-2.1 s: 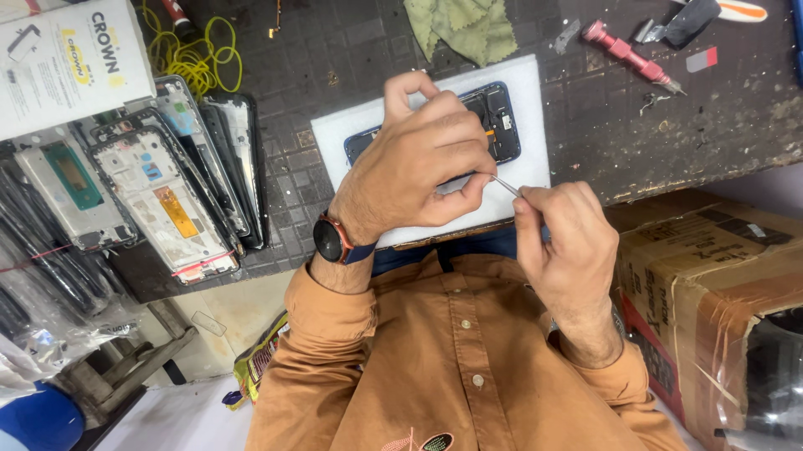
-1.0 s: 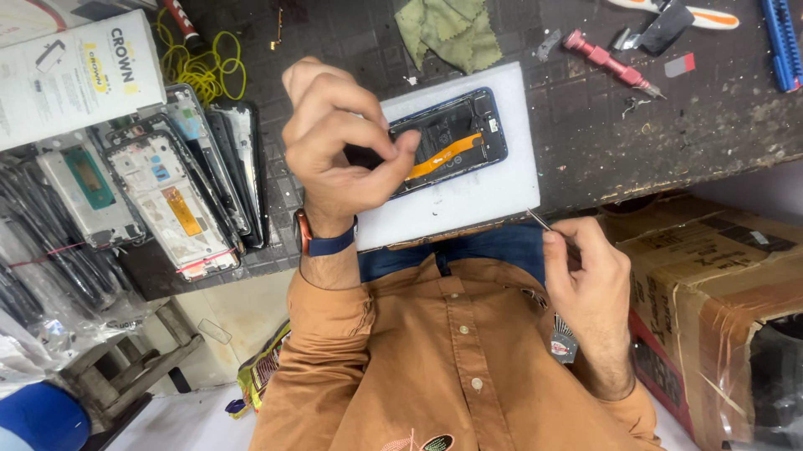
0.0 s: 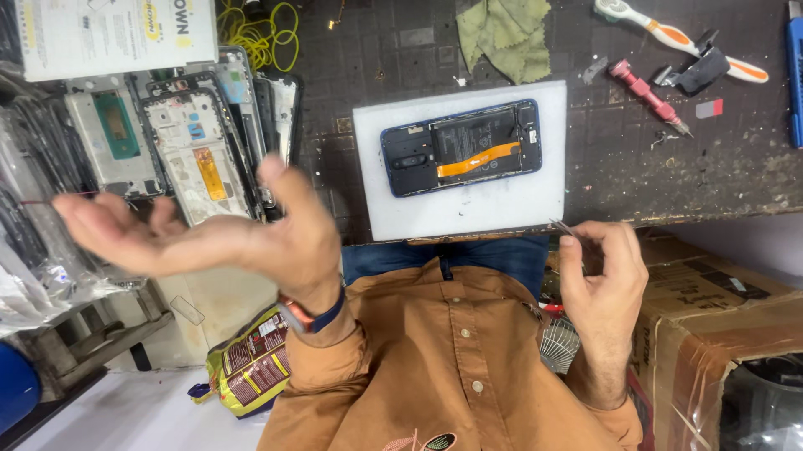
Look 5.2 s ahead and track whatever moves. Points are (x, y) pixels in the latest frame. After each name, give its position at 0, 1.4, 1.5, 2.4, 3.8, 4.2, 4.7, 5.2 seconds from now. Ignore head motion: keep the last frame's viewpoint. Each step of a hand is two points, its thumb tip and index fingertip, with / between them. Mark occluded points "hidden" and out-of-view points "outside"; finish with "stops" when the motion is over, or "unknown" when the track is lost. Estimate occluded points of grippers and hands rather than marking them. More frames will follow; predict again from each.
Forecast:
metal tweezers: (571, 233) (626, 246) (636, 233) (578, 214) (570, 219) (572, 215) (579, 228) (577, 229)
left hand: (244, 173)/(88, 235) (502, 186)/(494, 104) (502, 187)/(495, 105) (540, 173)/(527, 91) (537, 171)/(532, 92) (536, 172)/(535, 91) (541, 172)/(536, 92) (568, 173)/(567, 96)
right hand: (570, 235)/(580, 231) (578, 250)/(599, 233) (581, 234)/(606, 221) (556, 178)/(572, 187) (549, 176)/(563, 189) (549, 172)/(564, 183) (555, 191)/(584, 195) (555, 192)/(582, 195)

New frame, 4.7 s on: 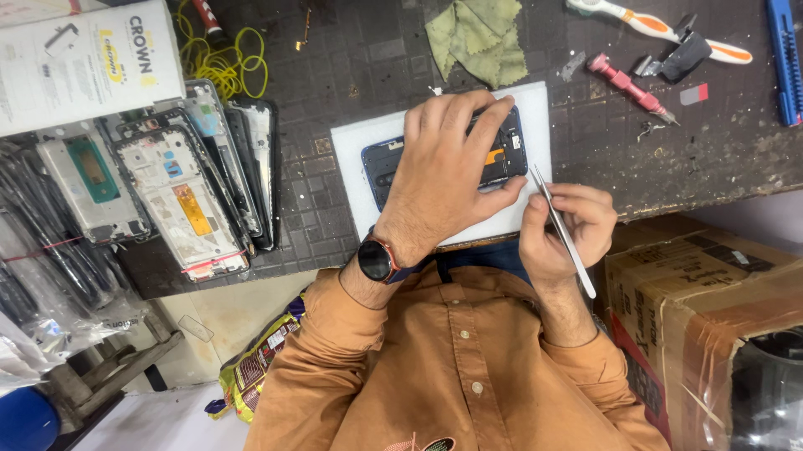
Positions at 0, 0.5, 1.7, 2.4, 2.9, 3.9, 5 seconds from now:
metal tweezers: (563, 232) (562, 232) (558, 244) (567, 237) (581, 232) (558, 240) (573, 219)
left hand: (518, 181)/(503, 103) (539, 188)/(529, 113) (392, 391)/(376, 316) (358, 395)/(341, 328) (413, 174)/(392, 139) (490, 129)/(482, 105) (497, 134)/(482, 111)
right hand: (537, 195)/(566, 198) (537, 195)/(564, 198) (536, 199)/(561, 202) (541, 196)/(573, 201) (554, 195)/(584, 197) (531, 195)/(556, 212) (533, 178)/(557, 199)

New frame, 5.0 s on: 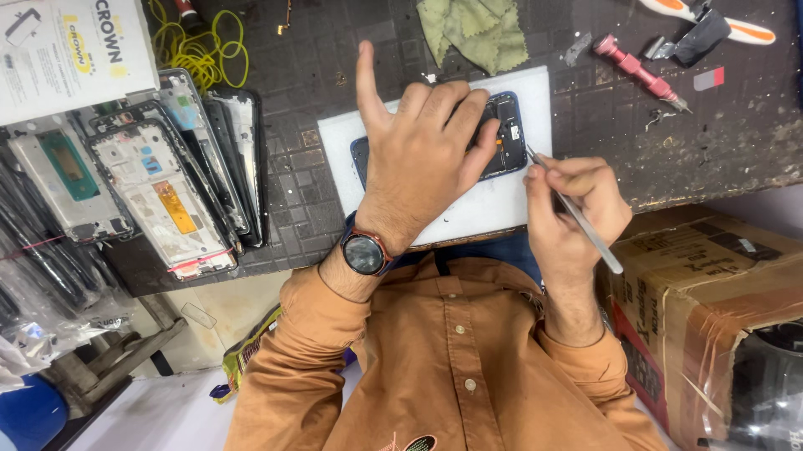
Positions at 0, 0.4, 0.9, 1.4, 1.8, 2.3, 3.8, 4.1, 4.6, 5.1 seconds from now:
metal tweezers: (573, 209) (556, 209) (598, 191) (572, 182) (553, 189) (552, 172) (573, 190) (554, 190) (543, 184) (549, 180)
left hand: (493, 120)/(478, 95) (492, 120)/(481, 94) (485, 113)/(479, 96) (480, 113)/(476, 95) (485, 116)/(478, 96) (486, 115)/(478, 95) (488, 127)/(474, 133) (489, 125)/(487, 113) (490, 130)/(502, 97) (490, 126)/(503, 95)
right hand: (531, 166)/(556, 188) (524, 156)/(546, 179) (552, 152)/(576, 155) (530, 140)/(550, 147) (518, 138)/(537, 154) (522, 126)/(537, 140) (546, 156)/(570, 168) (529, 155)/(547, 171) (523, 148)/(542, 165) (525, 142)/(542, 159)

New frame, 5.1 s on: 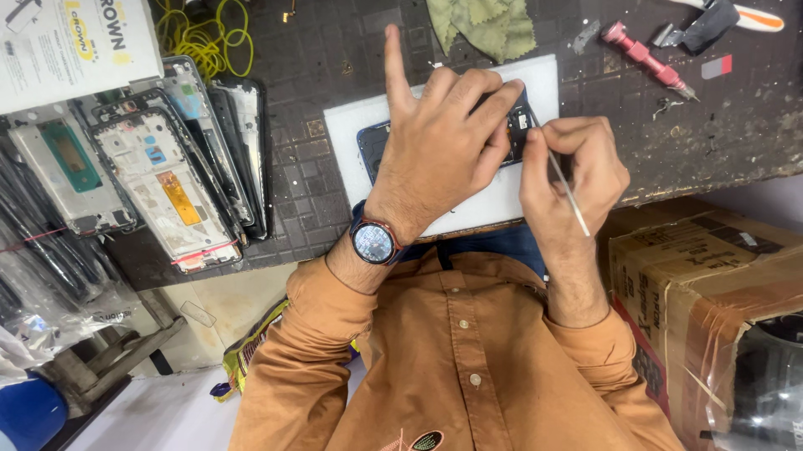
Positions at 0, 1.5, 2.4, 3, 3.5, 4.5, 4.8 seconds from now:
metal tweezers: (558, 170) (562, 191) (547, 128) (510, 119) (515, 118) (604, 218) (607, 210)
left hand: (499, 116)/(513, 84) (504, 112)/(518, 82) (500, 115)/(514, 86) (505, 121)/(517, 87) (505, 120)/(519, 84) (437, 111)/(436, 82) (385, 169)/(345, 126)
right hand: (534, 133)/(551, 149) (534, 137)/(549, 152) (530, 111)/(543, 108) (525, 113)/(551, 115) (520, 120)/(553, 111) (574, 204)/(591, 224) (568, 204)/(593, 214)

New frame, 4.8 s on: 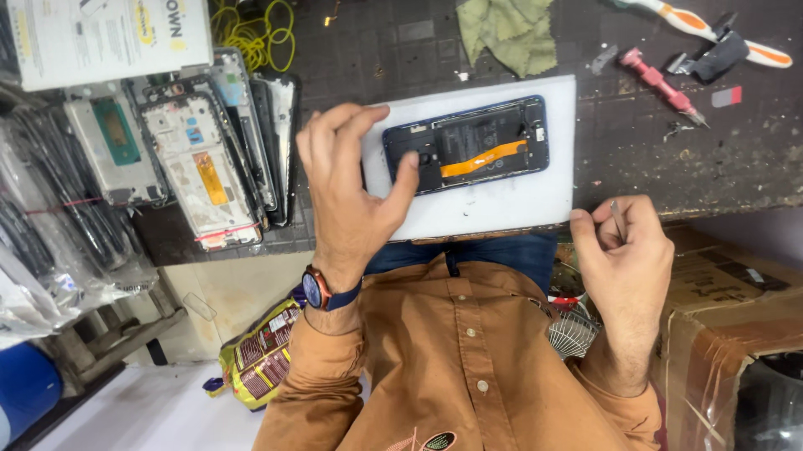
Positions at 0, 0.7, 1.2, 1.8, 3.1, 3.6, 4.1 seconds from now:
left hand: (413, 158)/(383, 112) (424, 203)/(374, 128) (389, 136)/(388, 126) (388, 109)/(370, 117) (443, 193)/(449, 105) (481, 188)/(459, 109) (493, 159)/(468, 126)

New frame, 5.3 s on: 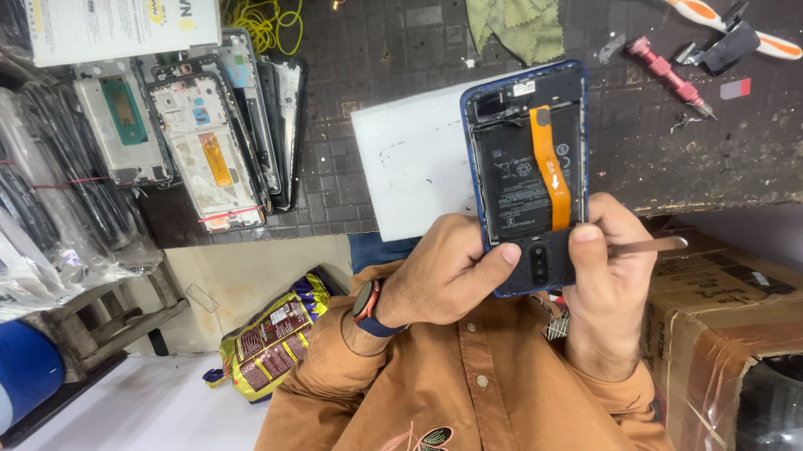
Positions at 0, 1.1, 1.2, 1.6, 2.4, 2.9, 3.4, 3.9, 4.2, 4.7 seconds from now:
blue smartphone with exposed battery and orange ribbon cable: (527, 178) (493, 177) (492, 178) (444, 165) (477, 125) stops
metal tweezers: (615, 251) (614, 255) (613, 253) (593, 220) (607, 160) (677, 155) (645, 146) (649, 147) (647, 139) (642, 129)
left hand: (518, 249)/(510, 260) (516, 251)/(539, 231) (517, 252)/(539, 229) (507, 206)/(522, 214) (518, 92)/(497, 68) (542, 108)/(529, 60) (530, 134)/(531, 67) stops
right hand: (582, 222)/(562, 228) (597, 237)/(573, 226) (603, 236)/(572, 222) (540, 210)/(536, 200) (570, 147)/(572, 131) (654, 155)/(643, 151) (615, 138)/(629, 134) (594, 141)/(607, 141) (594, 132)/(599, 136) (590, 127)/(591, 128)

